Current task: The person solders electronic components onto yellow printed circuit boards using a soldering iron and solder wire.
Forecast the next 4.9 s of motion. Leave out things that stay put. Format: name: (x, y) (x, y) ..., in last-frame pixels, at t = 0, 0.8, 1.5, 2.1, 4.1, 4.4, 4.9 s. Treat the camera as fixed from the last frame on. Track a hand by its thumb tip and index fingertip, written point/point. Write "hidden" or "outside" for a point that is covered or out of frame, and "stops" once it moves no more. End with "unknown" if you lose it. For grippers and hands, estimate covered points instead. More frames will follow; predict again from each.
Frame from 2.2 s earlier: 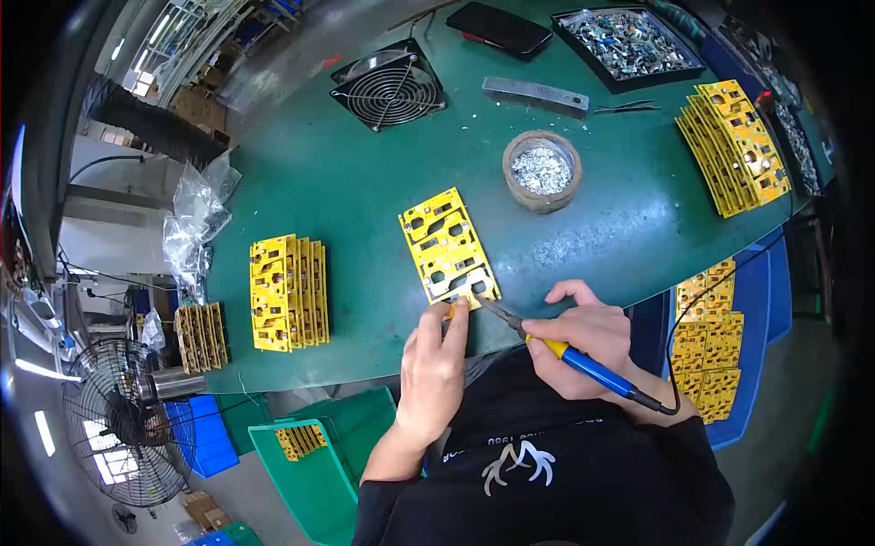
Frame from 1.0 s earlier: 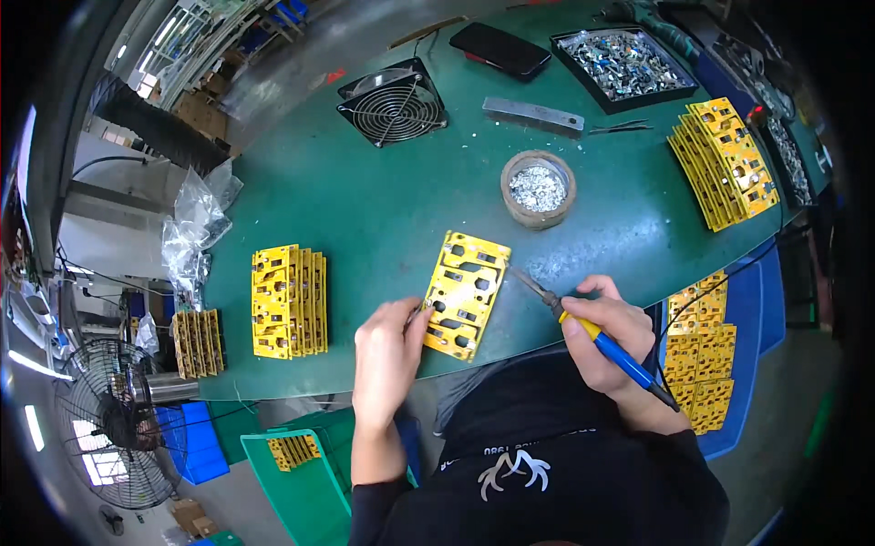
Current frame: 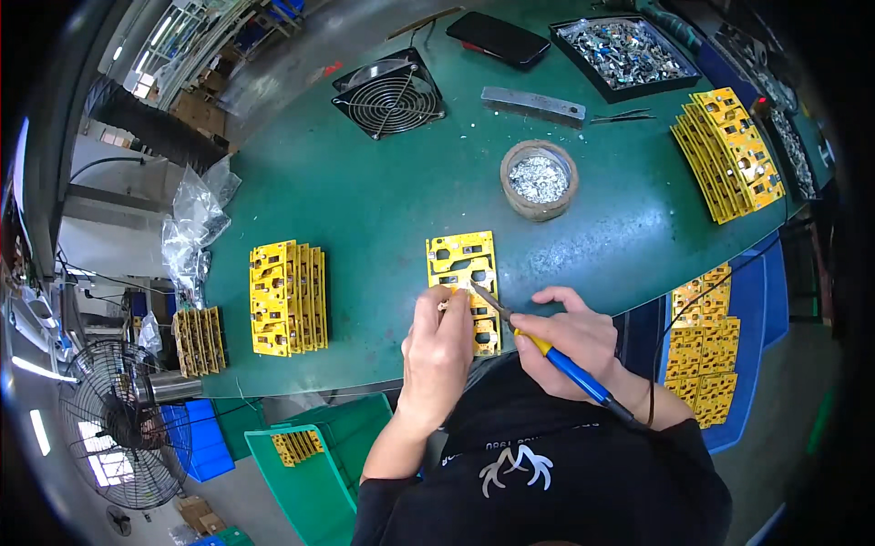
blue and yellow soldering iron: (551, 352) (544, 351) (561, 350) (570, 355) (511, 322) stops
yellow circuit board: (463, 289) (464, 289) (462, 285) (457, 271) (454, 269) stops
thin solder wire: (450, 296) hidden hidden hidden (455, 330) stops
left hand: (464, 308)/(465, 294) (461, 312)/(457, 287) (452, 327)/(452, 281) (448, 319)/(446, 307) (464, 326)/(459, 332) (464, 328)/(457, 335) (460, 334)/(454, 338)
right hand: (519, 337)/(514, 319) (513, 339)/(509, 319) (531, 333)/(527, 318) (538, 342)/(535, 330) (498, 327)/(492, 301) stops

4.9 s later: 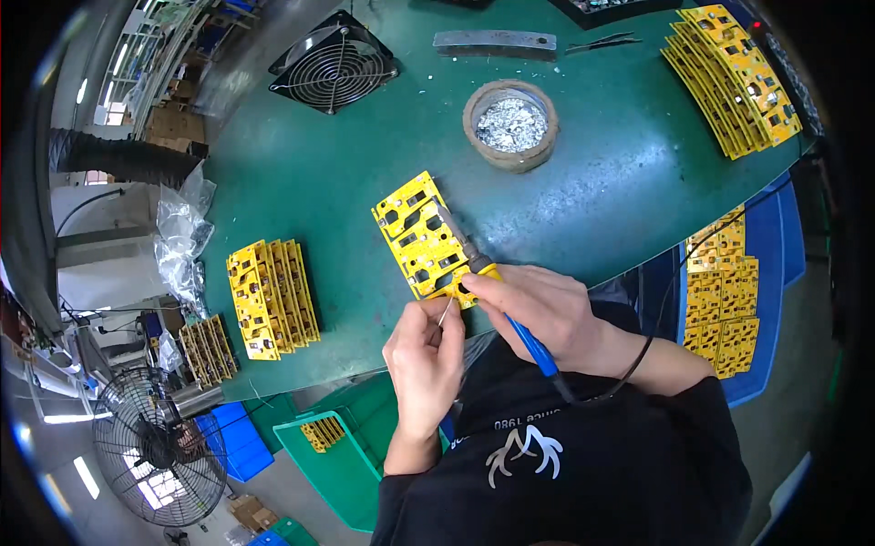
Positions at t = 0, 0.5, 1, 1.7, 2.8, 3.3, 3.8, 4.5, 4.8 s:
blue and yellow soldering iron: (500, 296) (500, 301) (500, 300) (498, 299) (593, 228) (574, 312) (565, 309) (556, 319) (556, 326)
thin solder wire: (446, 310) (446, 310) (447, 309) (452, 310) (465, 296) (452, 285) (448, 286) hidden hidden
left hand: (453, 307)/(447, 312) (454, 307)/(447, 315) (455, 302)/(446, 315) (456, 315)/(450, 299) (465, 297)/(451, 283) (464, 296)/(451, 286) (464, 293)/(456, 287) (449, 296)/(446, 273) (441, 316)/(447, 269)
right hand: (492, 301)/(475, 278) (492, 307)/(473, 283) (490, 313)/(473, 282) (491, 310)/(472, 280) (566, 219)/(564, 179) (531, 312)/(524, 288) (521, 306)/(513, 290) (517, 314)/(509, 302) (516, 319)/(510, 307)

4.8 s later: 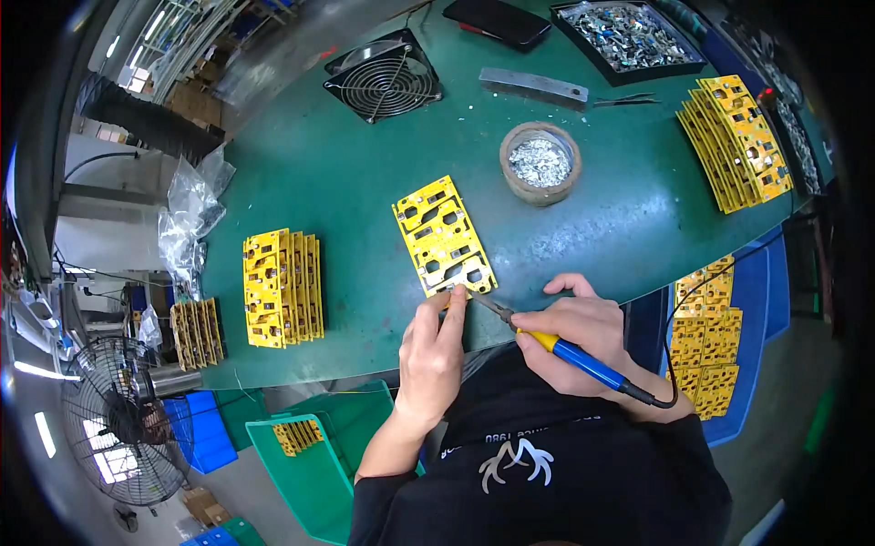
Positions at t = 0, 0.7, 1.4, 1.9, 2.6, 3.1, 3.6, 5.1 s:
blue and yellow soldering iron: (558, 345) (582, 317) (523, 278) (721, 248) (785, 186) (773, 229) (524, 310) (560, 335)
yellow circuit board: (443, 240) (460, 258) (468, 269) (659, 165) (746, 123) stops
yellow circuit board: (264, 288) (264, 288) (264, 288) (261, 287) (262, 281) (293, 282) (459, 279) (471, 272)
left hand: (445, 330)/(460, 285) (499, 327)/(499, 304) (326, 335)/(325, 325) (271, 318)/(229, 312) (270, 314)/(239, 306) (315, 324)/(264, 311) (481, 342)/(431, 302) (470, 290)/(468, 276)
right hand: (521, 336)/(519, 324) (538, 311)/(544, 285) (494, 336)/(499, 255) (656, 253)/(723, 186) (749, 168)/(786, 132) (737, 218)/(773, 171) (499, 334)/(498, 289) (528, 324)/(526, 300)

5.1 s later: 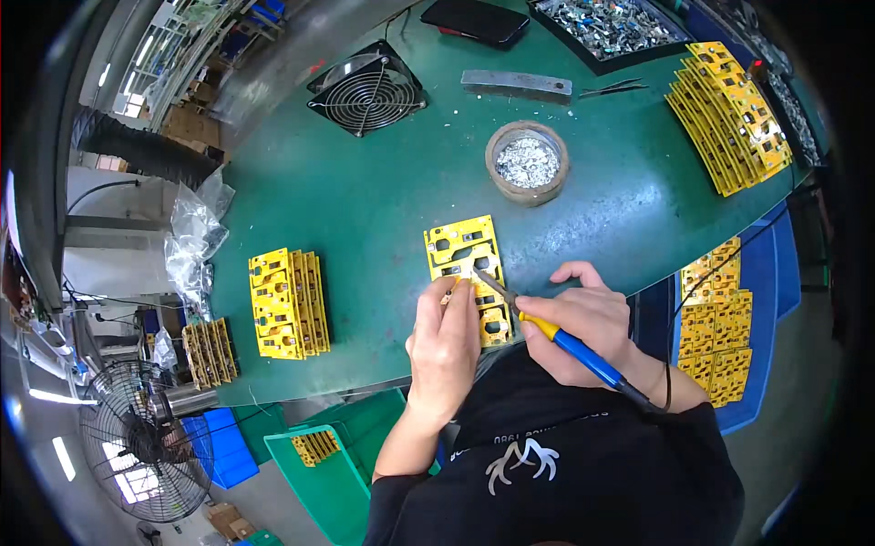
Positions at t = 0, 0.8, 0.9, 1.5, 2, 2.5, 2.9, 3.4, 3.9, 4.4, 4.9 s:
blue and yellow soldering iron: (559, 336) (551, 347) (549, 347) (597, 301) (587, 336) (572, 345) (567, 346) (566, 348) (579, 348) (582, 316) (584, 314)
yellow circuit board: (468, 278) (468, 278) (467, 278) (453, 248) (452, 246) (452, 246) (452, 246) (451, 245) (450, 245) (473, 267) (480, 267)
thin solder wire: (461, 283) hidden hidden hidden (467, 309) (469, 302) (468, 301) hidden hidden hidden hidden
left hand: (468, 296)/(465, 283) (455, 325)/(460, 275) (455, 327)/(460, 276) (449, 278)/(439, 244) (470, 322)/(465, 307) (479, 317)/(475, 303) (479, 317)/(475, 303) (463, 322)/(464, 295) (454, 339)/(463, 290) (515, 345)/(518, 320) (466, 263)/(479, 232)
right hand: (527, 326)/(522, 304) (522, 335)/(516, 319) (521, 336)/(515, 320) (564, 285)/(562, 259) (551, 322)/(546, 310) (537, 332)/(534, 321) (533, 334)/(528, 326) (532, 336)/(527, 328) (544, 334)/(538, 323) (543, 310)/(544, 283) (546, 308)/(545, 289)

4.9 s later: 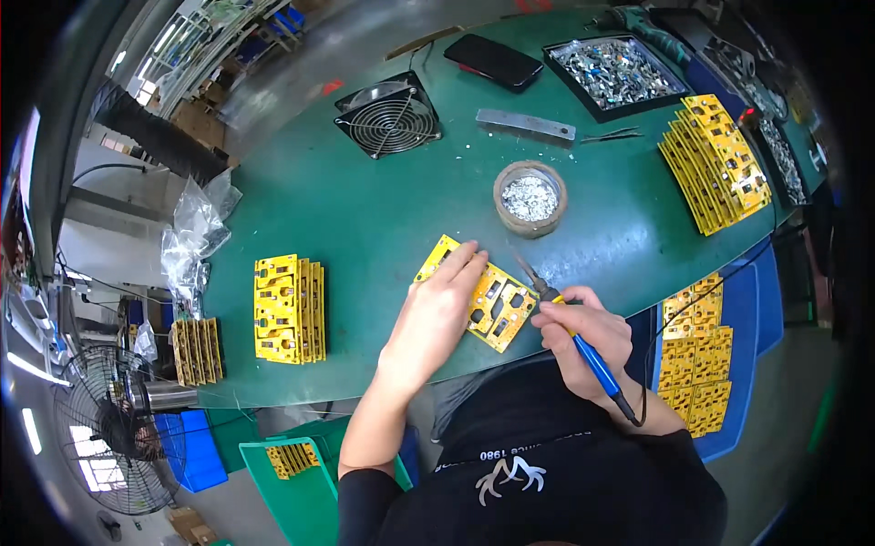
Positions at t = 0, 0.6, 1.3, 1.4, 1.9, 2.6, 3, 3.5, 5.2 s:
blue and yellow soldering iron: (574, 334) (580, 325) (558, 368) (552, 369) (545, 367) (538, 377) (553, 368) (581, 300) (556, 385)
yellow circuit board: (479, 291) (458, 314) (465, 311) (464, 310) (464, 309) (464, 309) (463, 308) (455, 281) (454, 280)
thin solder wire: hidden (420, 319) (459, 313) (459, 312) (456, 312) hidden hidden hidden hidden
left hand: (466, 285)/(481, 258) (431, 318)/(418, 309) (458, 329)/(458, 319) (464, 328)/(464, 317) (466, 325)/(465, 313) (459, 340)/(461, 309) (452, 354)/(456, 303) (448, 306)/(440, 286) (450, 370)/(462, 326)
right hand: (539, 328)/(540, 311) (552, 312)/(551, 291) (527, 352)/(526, 331) (521, 355)/(519, 337) (515, 354)/(514, 337) (515, 362)/(509, 349) (525, 352)/(522, 336) (558, 291)/(563, 262) (528, 374)/(524, 364)

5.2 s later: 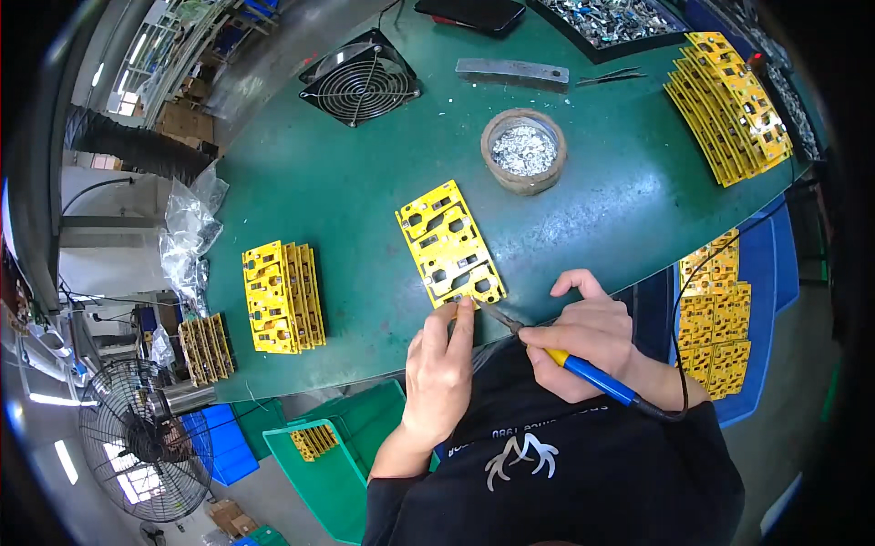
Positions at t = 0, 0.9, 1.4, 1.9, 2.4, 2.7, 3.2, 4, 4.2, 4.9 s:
blue and yellow soldering iron: (566, 360) (553, 300) (546, 282) (812, 185) (797, 174) (654, 270) (559, 297) (562, 312) (556, 310) (548, 321)
yellow circuit board: (450, 247) (469, 267) (492, 261) (768, 98) (749, 90) stops
yellow circuit board: (267, 298) (267, 298) (267, 295) (259, 292) (382, 277) (450, 265) (468, 262) stops
thin solder wire: hidden hidden hidden hidden hidden hidden (440, 310) (460, 263) (458, 264) hidden
left hand: (455, 344)/(462, 297) (462, 327)/(461, 303) (286, 328)/(249, 326) (273, 324)/(245, 324) (386, 322)/(344, 307) (476, 331)/(422, 299) (451, 316)/(435, 303) (466, 274)/(463, 264) (468, 274)/(464, 264) (465, 284)/(461, 261)
right hand: (535, 348)/(529, 339) (506, 333)/(516, 279) (516, 319)/(520, 249) unknown

